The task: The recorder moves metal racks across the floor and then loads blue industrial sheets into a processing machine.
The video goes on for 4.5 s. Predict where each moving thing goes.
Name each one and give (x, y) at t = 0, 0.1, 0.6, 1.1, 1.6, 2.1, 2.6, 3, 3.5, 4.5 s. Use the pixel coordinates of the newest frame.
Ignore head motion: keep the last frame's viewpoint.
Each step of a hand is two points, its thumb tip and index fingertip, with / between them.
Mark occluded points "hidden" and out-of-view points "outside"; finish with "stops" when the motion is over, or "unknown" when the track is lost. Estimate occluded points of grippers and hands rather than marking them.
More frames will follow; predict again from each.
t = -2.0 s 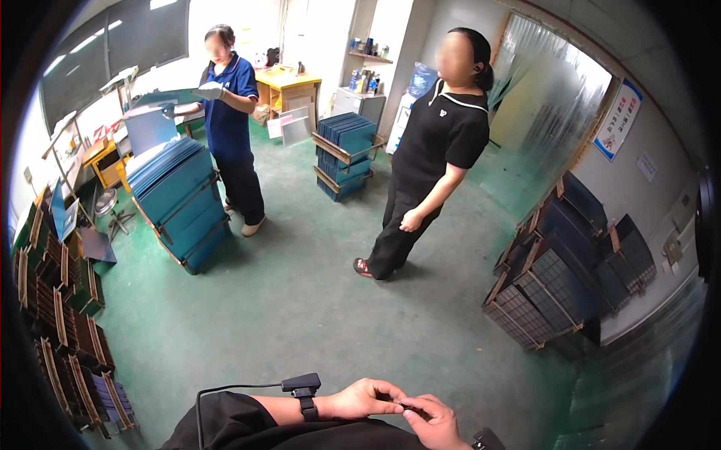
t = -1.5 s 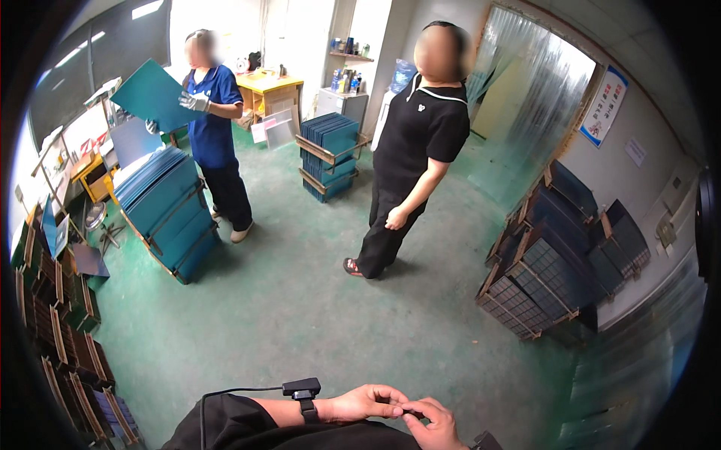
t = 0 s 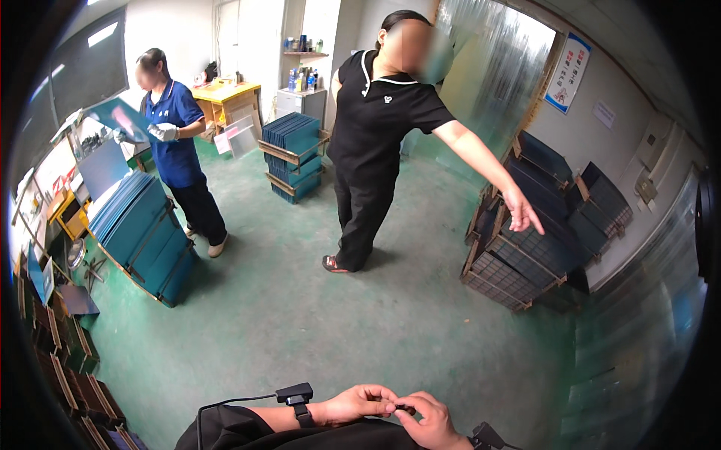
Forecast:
small black gadget: (402, 408) (404, 408) (416, 410) (422, 408) (429, 408) (474, 399) (566, 401) (601, 395) (618, 413) hidden
left hand: (391, 407)/(398, 404) (393, 407)/(399, 404) (404, 409)/(410, 407) (410, 405)/(415, 405) (414, 404)/(420, 405) (468, 391)/(470, 393) (536, 376)/(533, 377) (556, 345)/(552, 346) (614, 394)/(615, 395) unknown
right hand: (401, 412)/(401, 403) (403, 412)/(403, 403) (413, 413)/(417, 406) (419, 411)/(422, 404) (428, 410)/(431, 400) (477, 405)/(479, 398) (565, 401)/(564, 396) (601, 395)/(601, 392) (618, 411)/(619, 412) unknown

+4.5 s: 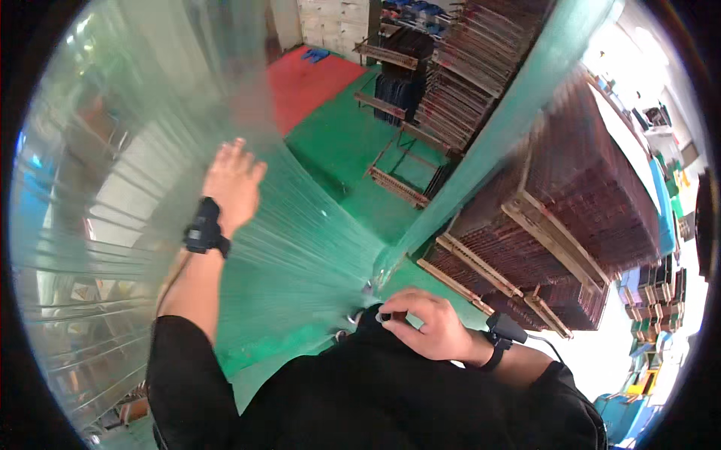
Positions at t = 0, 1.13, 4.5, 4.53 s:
stack of blue circuit board sheets: hidden (406, 84) (446, 163) (444, 164)
small black gadget: (385, 317) (392, 133) hidden hidden
left hand: (253, 189)/(259, 165) (257, 130)/(257, 129) (335, 128)/(333, 132) (332, 129)/(329, 133)
right hand: (390, 324)/(388, 310) (389, 139)/(395, 128) (438, 173)/(444, 174) (435, 175)/(441, 175)

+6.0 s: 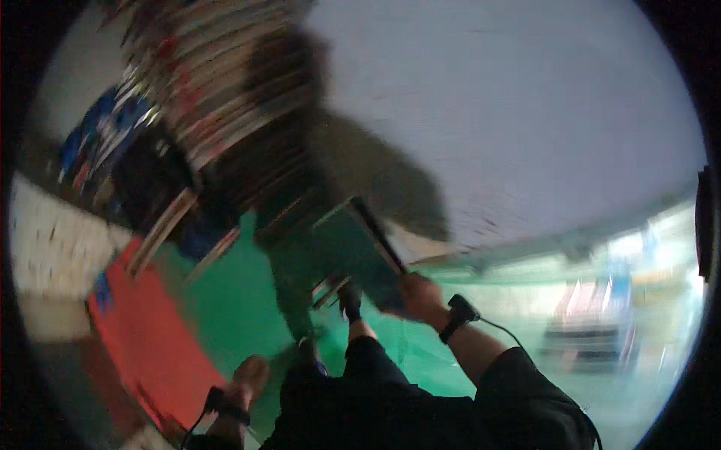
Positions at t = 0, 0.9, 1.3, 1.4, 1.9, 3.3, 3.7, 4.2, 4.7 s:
stack of blue circuit board sheets: (363, 254) (590, 365) (601, 394) (601, 390) (562, 398) (596, 260) (593, 232) (602, 182) (600, 144)
left hand: (256, 374)/(257, 367) (540, 358)/(543, 351) (542, 317)/(539, 314) (541, 301)/(538, 298) (550, 251)/(548, 250) (571, 179)/(568, 178) (572, 168)/(568, 166) (569, 151)/(565, 150) (568, 127)/(565, 125)
right hand: (397, 295)/(400, 291) (593, 384)/(591, 387) (601, 414)/(599, 418) (601, 409)/(599, 413) (566, 410)/(563, 415) (600, 267)/(599, 271) (598, 239)/(597, 242) (607, 187)/(609, 190) (608, 150)/(609, 154)

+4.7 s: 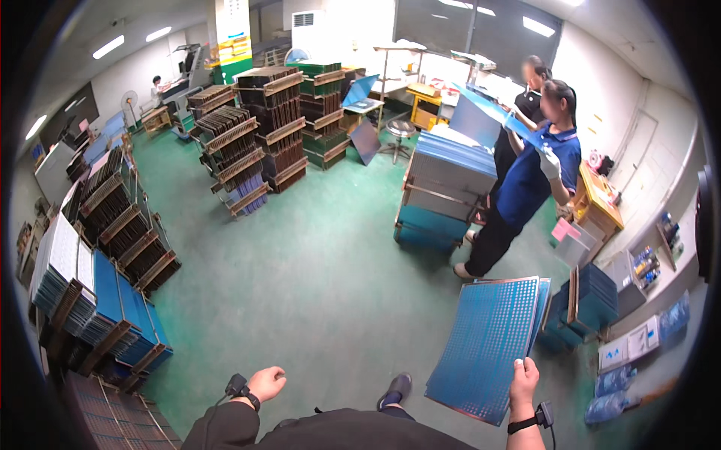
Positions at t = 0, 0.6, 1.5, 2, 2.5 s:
stack of blue circuit board sheets: (487, 349) (478, 247) (474, 208) (472, 192) (462, 194)
left hand: (285, 380)/(283, 372) (366, 285)/(363, 286) (434, 211)/(434, 213) (432, 203)/(434, 211) (423, 195)/(428, 202)
right hand: (521, 360)/(524, 373) (524, 251)/(518, 252) (509, 223)/(504, 225) (505, 203)/(500, 206) (490, 193)/(484, 198)

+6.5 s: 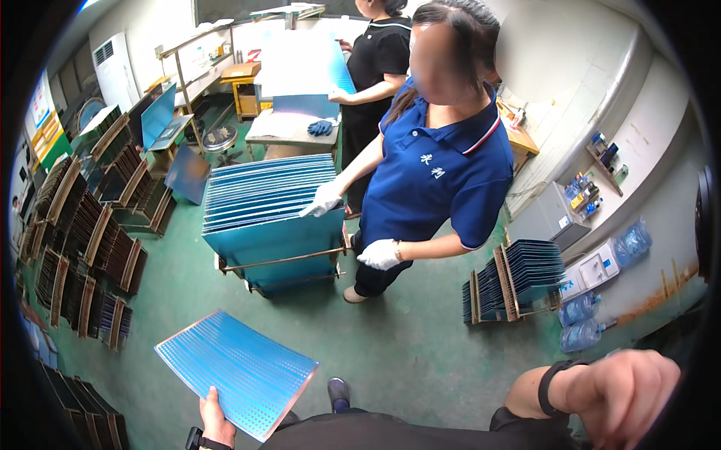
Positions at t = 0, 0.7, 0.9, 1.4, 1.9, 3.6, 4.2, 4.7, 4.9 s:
stack of blue circuit board sheets: (239, 371) (251, 336) (255, 318) (297, 202) stops
left hand: (211, 388)/(213, 378) (212, 364)/(218, 354) (220, 349)/(230, 339) (225, 329)/(239, 323) (235, 378)/(239, 376) (250, 384)/(253, 382) stops

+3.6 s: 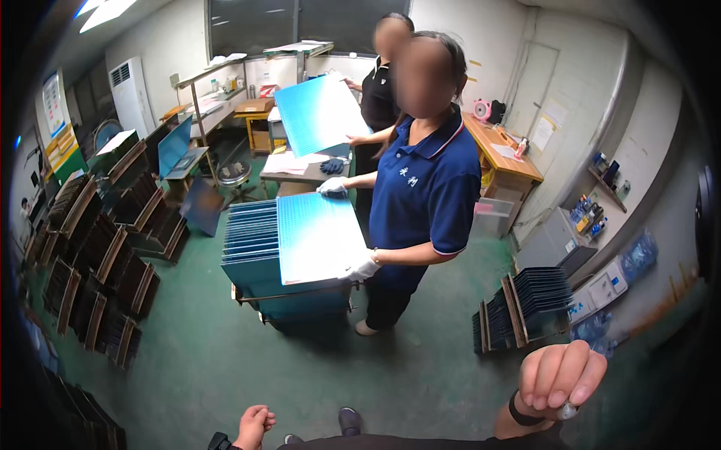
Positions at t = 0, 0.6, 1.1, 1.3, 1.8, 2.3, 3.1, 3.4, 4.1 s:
right hand: (570, 401)/(572, 396) (561, 410)/(570, 398) (562, 420)/(572, 406) (562, 422)/(572, 407) (563, 413)/(572, 398) (560, 413)/(570, 393) (562, 413)/(569, 401) (558, 421)/(568, 404) (568, 415)/(573, 404)

